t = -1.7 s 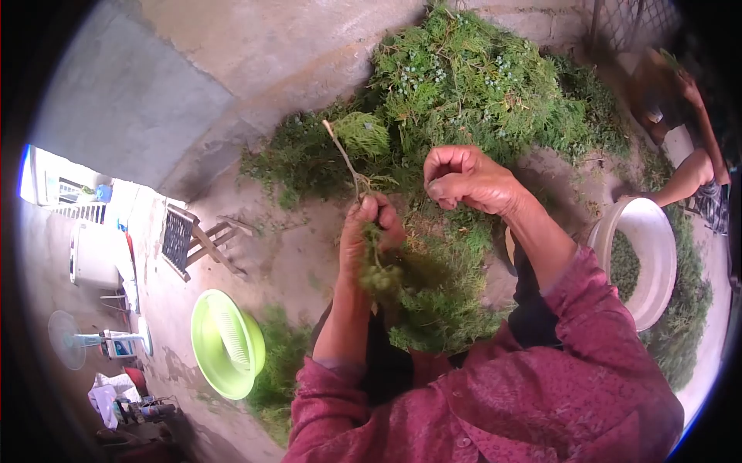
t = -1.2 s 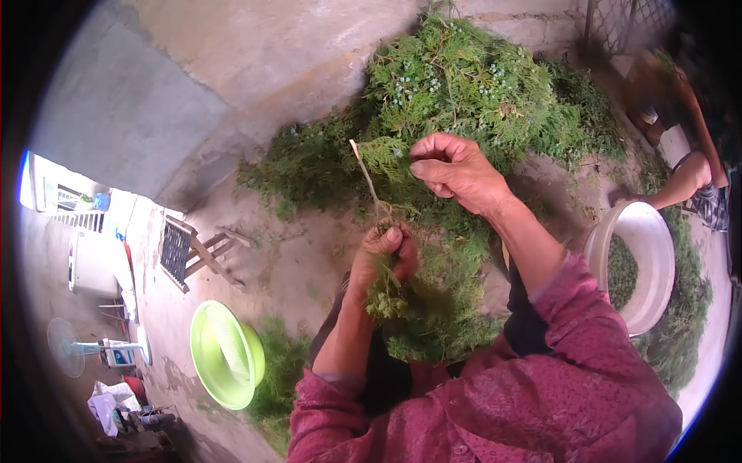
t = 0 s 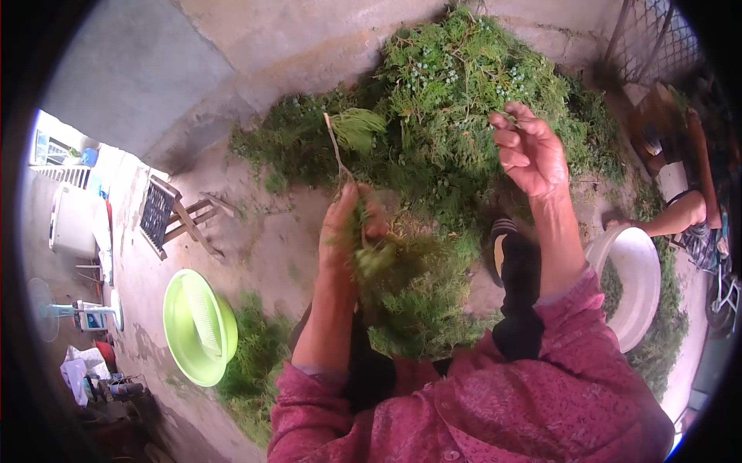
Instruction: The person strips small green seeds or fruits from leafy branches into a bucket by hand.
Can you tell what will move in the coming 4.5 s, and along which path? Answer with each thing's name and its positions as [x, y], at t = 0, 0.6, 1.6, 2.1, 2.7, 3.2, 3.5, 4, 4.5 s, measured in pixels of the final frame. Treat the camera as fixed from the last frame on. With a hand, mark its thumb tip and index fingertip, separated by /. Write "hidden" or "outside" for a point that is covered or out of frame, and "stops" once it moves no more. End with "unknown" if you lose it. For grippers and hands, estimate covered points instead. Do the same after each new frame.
leafy cypress branch: [362, 220] [375, 184] [380, 188] [398, 183] [392, 192] [390, 197] [390, 197] [395, 200] [374, 175]
handful of small green seeds: hidden hidden hidden hidden hidden hidden hidden [409, 217] [418, 257]
left hand: [347, 188]/[364, 193] [355, 169]/[367, 162] [351, 169]/[374, 158] [367, 176]/[388, 179] [372, 176]/[383, 176] [372, 183]/[382, 182] [377, 186]/[388, 186] [386, 190]/[398, 194] [343, 174]/[363, 176]
right hand: [528, 115]/[517, 109] [408, 233]/[421, 200] [432, 223]/[420, 216] [453, 187]/[447, 176] [407, 219]/[409, 204] [397, 217]/[399, 199] [394, 213]/[394, 203] [404, 202]/[405, 206] [403, 237]/[398, 252]

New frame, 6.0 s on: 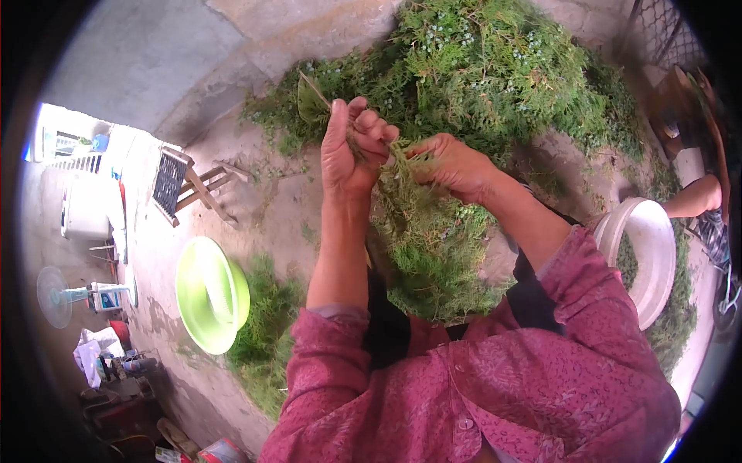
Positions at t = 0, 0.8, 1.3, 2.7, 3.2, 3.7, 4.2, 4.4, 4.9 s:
leafy cypress branch: [388, 160] [399, 131] [390, 126] [389, 128] [390, 130] [392, 134] [391, 151] [357, 142] [366, 139]
handful of small green seeds: hidden hidden [427, 150] hidden [451, 135] [444, 152] [436, 170] [455, 186] hidden
left hand: [328, 102]/[359, 107] [390, 120]/[388, 120] [374, 120]/[379, 120] [363, 123]/[374, 135] [369, 121]/[377, 126] [383, 123]/[394, 119] [383, 126]/[390, 133] [341, 123]/[349, 128] [346, 126]/[353, 131]
right hand: [403, 176]/[397, 167] [443, 123]/[445, 124] [407, 165]/[419, 157] [395, 201]/[397, 196] [429, 143]/[429, 136] [420, 139]/[421, 134] [422, 159]/[421, 172] [440, 173]/[433, 188] [430, 145]/[430, 144]

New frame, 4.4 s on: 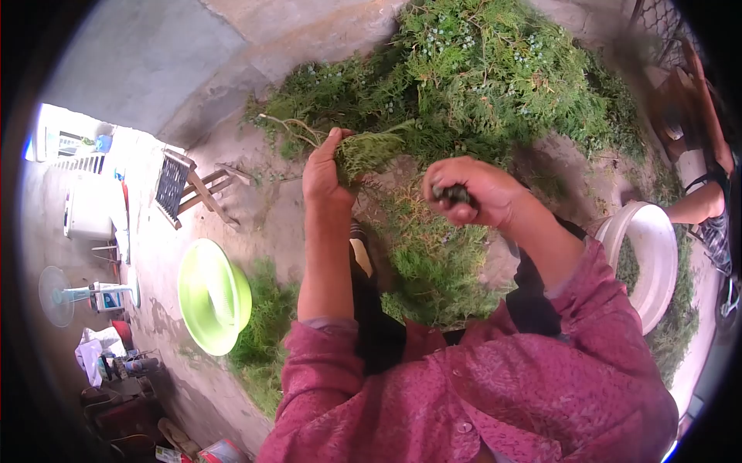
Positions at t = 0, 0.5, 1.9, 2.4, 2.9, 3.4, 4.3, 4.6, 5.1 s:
leafy cypress branch: [355, 148] [363, 146] [367, 144] [356, 148] [363, 140] [349, 138] [335, 158] [344, 164] [382, 173]
handful of small green seeds: [451, 193] hidden [447, 178] hidden hidden hidden hidden hidden hidden
left hand: [339, 130]/[347, 135] [344, 133]/[351, 137] [342, 132]/[348, 140] [335, 134]/[347, 139] [356, 134]/[361, 136] [321, 132]/[329, 133] [341, 142]/[349, 146] [349, 148]/[356, 148] [383, 167]/[390, 164]
right hand: [436, 181]/[430, 196] [427, 153]/[427, 151] [417, 159]/[418, 156] [403, 161]/[407, 161] [418, 178]/[424, 192] [659, 214]/[656, 205] [371, 202]/[375, 186] [378, 202]/[375, 190] [418, 214]/[418, 217]

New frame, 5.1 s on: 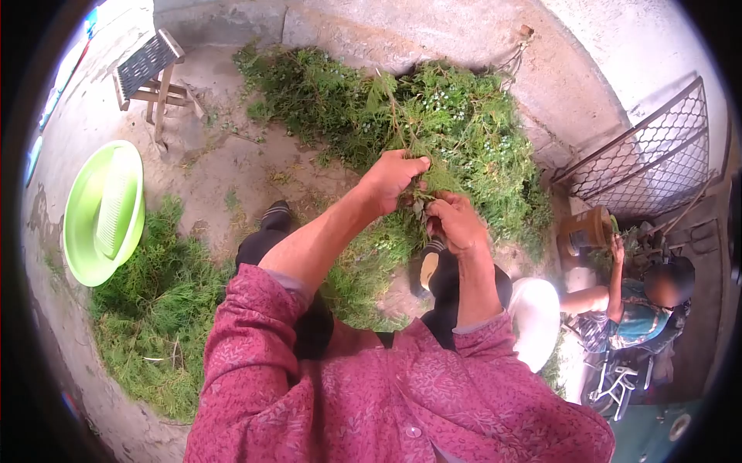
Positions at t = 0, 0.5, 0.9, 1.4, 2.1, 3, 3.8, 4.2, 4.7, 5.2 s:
leafy cypress branch: [420, 164] [405, 151] [407, 155] [404, 153] [393, 144] [402, 147] hidden hidden hidden hidden
left hand: [430, 160]/[429, 162] [414, 142]/[411, 145] [412, 145]/[414, 150] [407, 152]/[410, 156] [391, 131]/[392, 136] [406, 136]/[406, 137] [363, 247]/[358, 244] [344, 293]/[347, 279] [372, 253]/[369, 247] [373, 243]/[375, 238]
right hand: [428, 206]/[423, 208] [453, 202]/[452, 200] [403, 191]/[411, 178] [412, 196]/[416, 190] [420, 200]/[413, 199] [413, 185]/[416, 192] [558, 300]/[554, 297] [533, 277]/[535, 275] [412, 236]/[412, 235] [389, 242]/[391, 242]

